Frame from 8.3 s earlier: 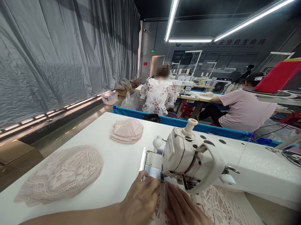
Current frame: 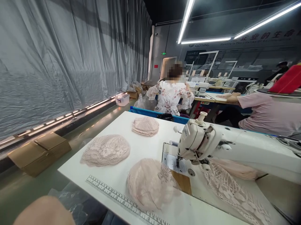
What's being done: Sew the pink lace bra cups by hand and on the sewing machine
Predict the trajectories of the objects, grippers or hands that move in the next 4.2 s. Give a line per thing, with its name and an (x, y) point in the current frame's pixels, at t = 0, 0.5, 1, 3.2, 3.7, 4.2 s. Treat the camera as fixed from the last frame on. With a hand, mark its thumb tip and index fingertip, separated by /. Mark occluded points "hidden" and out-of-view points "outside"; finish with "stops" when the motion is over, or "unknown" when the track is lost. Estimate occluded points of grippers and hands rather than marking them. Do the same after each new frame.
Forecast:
pink lace bra cup: (150, 183) (150, 183) (158, 192) (152, 193) stops

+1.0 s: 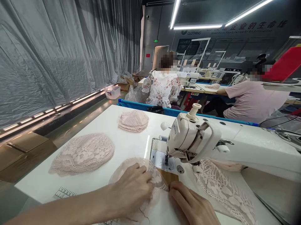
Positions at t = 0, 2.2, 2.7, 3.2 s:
pink lace bra cup: (143, 194) (137, 197) stops
left hand: (151, 193)/(149, 192) (165, 178)/(163, 182) (161, 174)/(159, 177) (158, 167)/(155, 166)

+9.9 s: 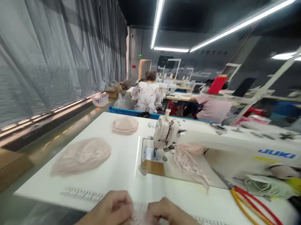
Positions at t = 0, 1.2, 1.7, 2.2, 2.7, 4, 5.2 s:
pink lace bra cup: (189, 165) (189, 165) (190, 193) outside outside outside outside
right hand: outside (172, 176)/(170, 171) outside/(167, 198) outside outside outside outside

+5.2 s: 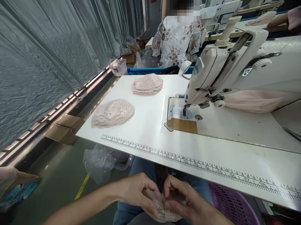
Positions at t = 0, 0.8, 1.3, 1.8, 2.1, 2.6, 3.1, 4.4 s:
pink lace bra cup: (163, 208) (155, 208) (158, 207) (156, 205) (155, 206) (152, 206) (157, 210) (156, 198)
left hand: outside/(162, 206) (150, 201)/(154, 199) (145, 200)/(149, 198) (146, 196)/(149, 195) (144, 197)/(147, 197) (148, 195)/(150, 196) (148, 211)/(152, 202) (152, 205)/(149, 198)
right hand: (164, 202)/(169, 201) (167, 211)/(169, 211) (165, 196)/(168, 211) (163, 197)/(171, 206) (163, 201)/(168, 206) (161, 215)/(167, 218) (167, 213)/(178, 221) (165, 208)/(171, 210)

